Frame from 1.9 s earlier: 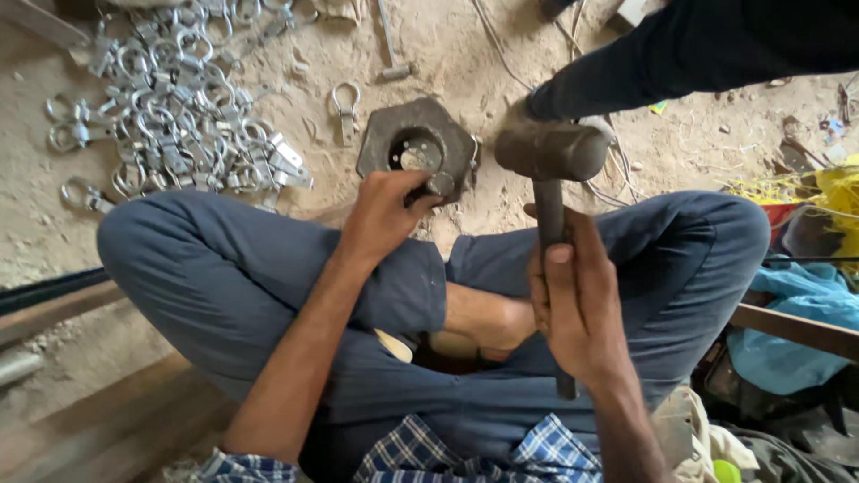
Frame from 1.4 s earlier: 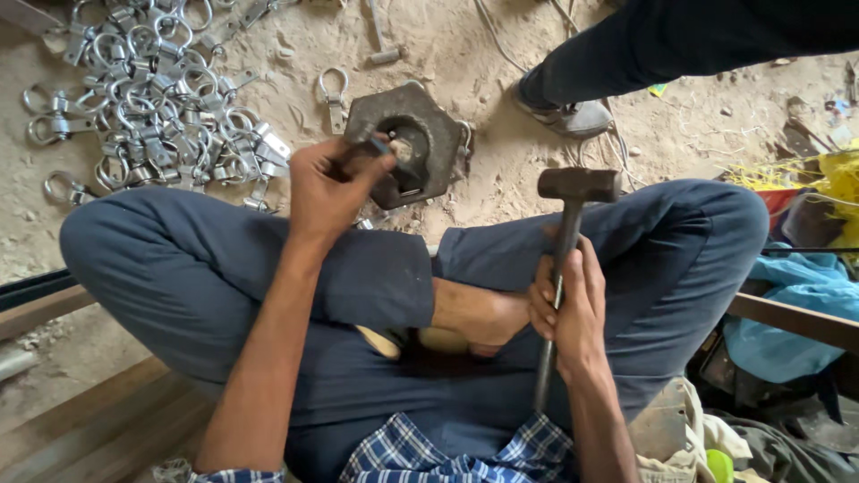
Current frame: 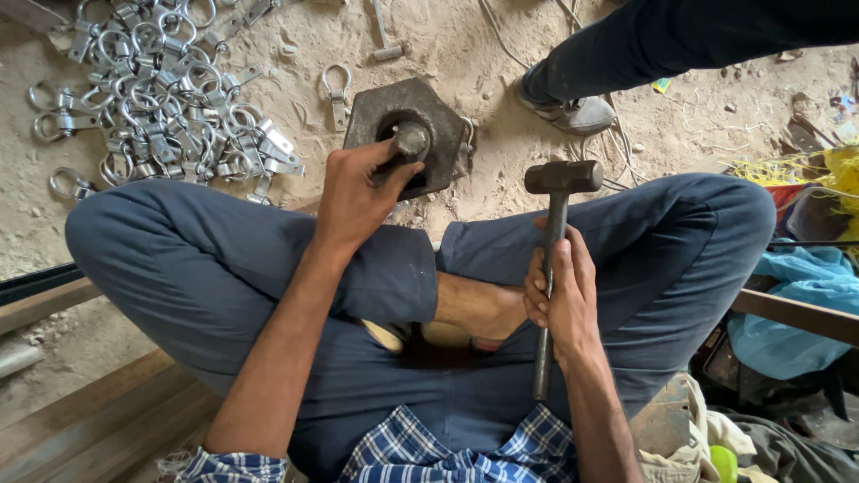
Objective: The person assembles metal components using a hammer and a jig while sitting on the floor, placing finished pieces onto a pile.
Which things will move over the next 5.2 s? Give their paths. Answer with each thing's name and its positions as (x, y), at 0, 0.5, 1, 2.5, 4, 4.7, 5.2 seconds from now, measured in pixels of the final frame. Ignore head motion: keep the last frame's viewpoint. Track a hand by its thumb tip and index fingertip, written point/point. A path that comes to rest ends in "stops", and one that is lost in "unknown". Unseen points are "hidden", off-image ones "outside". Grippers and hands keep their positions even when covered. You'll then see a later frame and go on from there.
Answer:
small sledge hammer with metal handle: (556, 231) (549, 229) (534, 186) (516, 178) (613, 217) (478, 197) (510, 231)
steel chisel punch: (405, 145) (414, 155) (416, 163) (414, 174) (419, 173) (422, 168) (405, 156)
left hand: (419, 165)/(406, 154) (425, 171)/(412, 151) (423, 178)/(410, 155) (418, 188)/(402, 173) (418, 192)/(405, 171) (419, 188)/(409, 169) (408, 175)/(395, 146)
right hand: (559, 238)/(538, 222) (547, 237)/(532, 227) (494, 235)/(511, 193) (514, 234)/(516, 210) (517, 257)/(524, 226) (467, 243)/(478, 212) (517, 242)/(498, 248)

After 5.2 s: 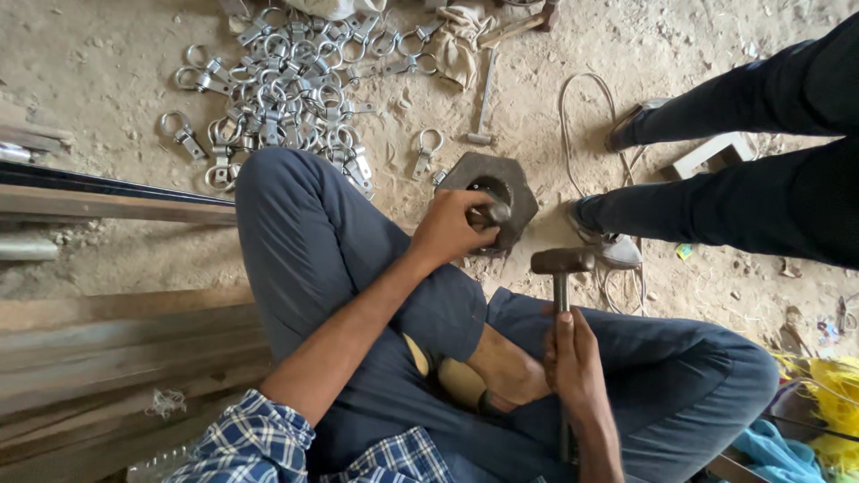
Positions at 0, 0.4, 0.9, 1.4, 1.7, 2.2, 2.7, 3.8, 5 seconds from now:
steel chisel punch: (490, 215) (469, 197) (423, 409) (396, 429) (378, 414) stops
left hand: (494, 229)/(491, 203) (476, 196)/(472, 189) (417, 428)/(430, 408) (390, 454)/(393, 416) (470, 306)/(474, 275) (472, 202)/(444, 181) (471, 210)/(451, 181) (491, 251)/(487, 232) (479, 245)/(482, 216)

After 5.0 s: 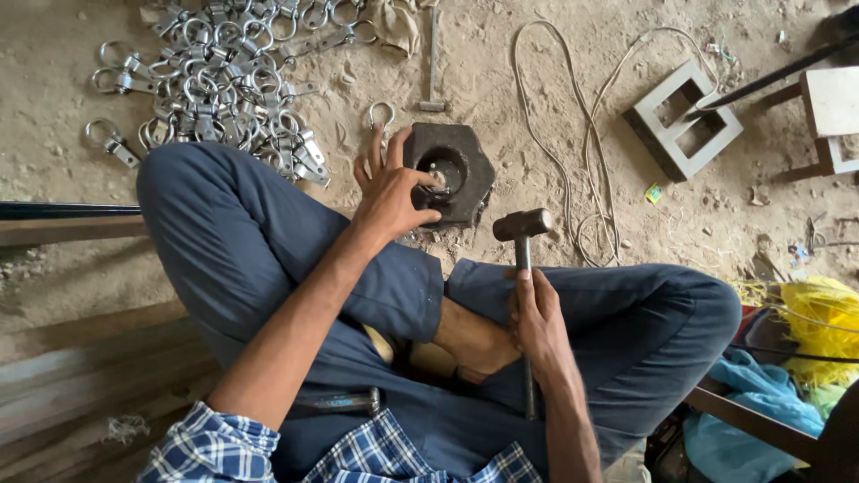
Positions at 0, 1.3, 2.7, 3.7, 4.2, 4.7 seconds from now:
small sledge hammer with metal handle: (523, 271) (488, 200) (490, 239) (517, 279) stops
left hand: (435, 222)/(436, 191) (445, 213)/(443, 187) (437, 231)/(440, 194) (449, 230)/(456, 211) (451, 233)/(459, 209) (434, 225)/(442, 203)
right hand: (524, 273)/(504, 278) (486, 235)/(507, 213) (495, 255)/(484, 265) (519, 277)/(498, 285) stops

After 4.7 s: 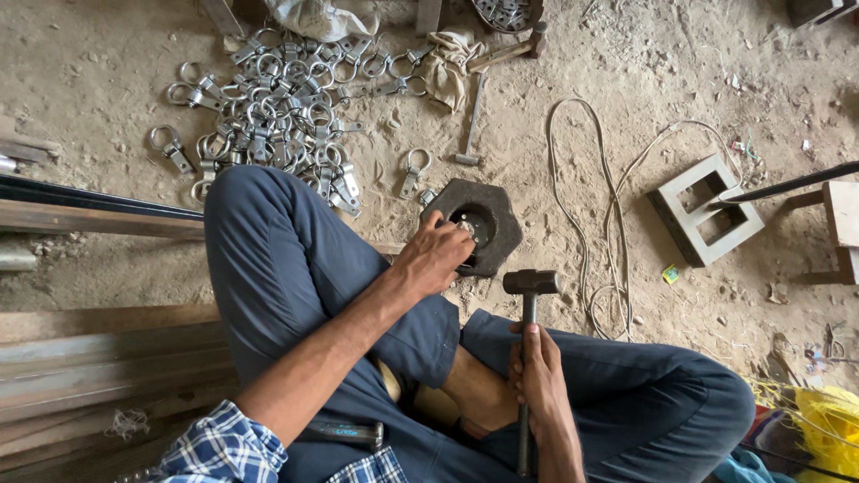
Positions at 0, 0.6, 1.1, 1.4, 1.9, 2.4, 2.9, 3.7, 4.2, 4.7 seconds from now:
small sledge hammer with metal handle: (530, 327) (531, 326) (533, 329) (534, 324) (534, 320) (529, 315) (682, 311) (545, 316) (679, 374) (839, 352)
steel chisel punch: (341, 433) (341, 433) (341, 433) (381, 435) (481, 256) (482, 241) (481, 242) (469, 265) (465, 254) (461, 251)
left hand: (453, 265)/(464, 245) (462, 268)/(473, 248) (354, 441)/(362, 405) (355, 439)/(355, 418) (475, 256)/(472, 242) (486, 257)/(474, 232) (484, 263)/(480, 237) (484, 274)/(476, 252) (482, 267)/(475, 243) (483, 262)/(472, 240)
right hand: (533, 325)/(510, 331) (535, 327)/(512, 333) (536, 330)/(513, 332) (538, 326)/(517, 330) (536, 321)/(513, 326) (536, 319)/(511, 325) (621, 358)/(630, 338) (523, 334)/(528, 322) (548, 336)/(551, 332) (637, 328)/(623, 316)

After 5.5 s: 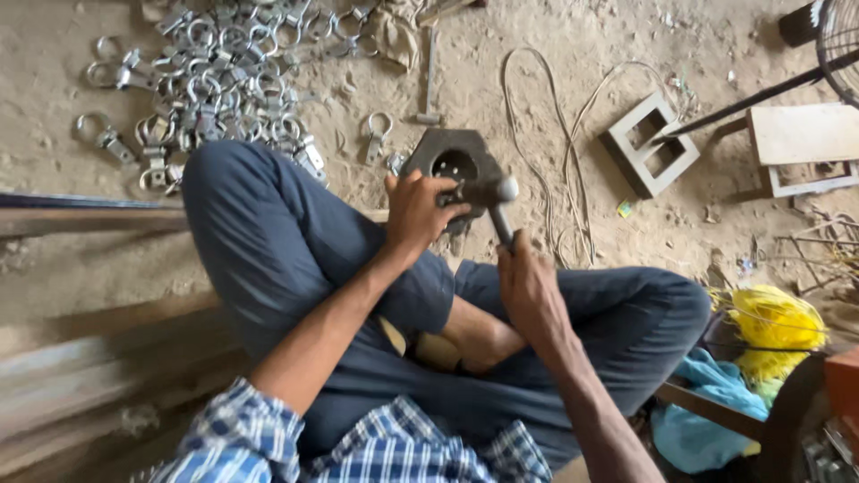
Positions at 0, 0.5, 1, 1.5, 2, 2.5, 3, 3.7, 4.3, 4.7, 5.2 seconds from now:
small sledge hammer with metal handle: (499, 221) (518, 237) (552, 269) (545, 259) (545, 258) (537, 255) (534, 254) (534, 263) (538, 256) (502, 234) (501, 241)
steel chisel punch: (451, 197) (457, 208) (452, 195) (439, 209) (447, 192) (440, 181) (449, 187) (458, 218) stops
left hand: (465, 215)/(452, 197) (467, 216)/(455, 196) (452, 224)/(451, 165) (453, 234)/(438, 193) (472, 204)/(460, 190) (463, 186)/(443, 173) (468, 194)/(450, 178) (461, 226)/(461, 204) (471, 235)/(470, 216) stops
right hand: (499, 253)/(510, 244) (516, 265)/(519, 263) (558, 274)/(535, 280) (552, 264)/(526, 273) (550, 265)/(528, 273) (542, 261)/(521, 270) (541, 258)/(519, 270) (550, 262)/(521, 279) (535, 271)/(521, 273) (505, 258)/(509, 252) (506, 265)/(513, 262)

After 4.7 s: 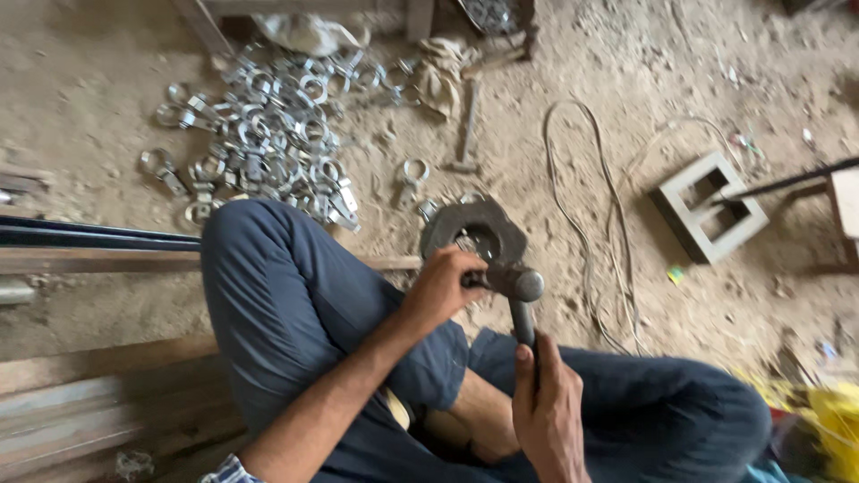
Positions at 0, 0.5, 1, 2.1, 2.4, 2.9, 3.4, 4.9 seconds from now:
small sledge hammer with metal handle: (521, 315) (520, 320) (512, 323) (513, 317) (512, 315) (511, 315) (520, 315) (530, 299)
right hand: (523, 345)/(528, 335) (524, 352)/(532, 345) (518, 361)/(524, 353) (516, 348)/(532, 340) (514, 344)/(526, 348) (511, 343)/(526, 346) (519, 345)/(535, 339) (538, 351)/(548, 343)

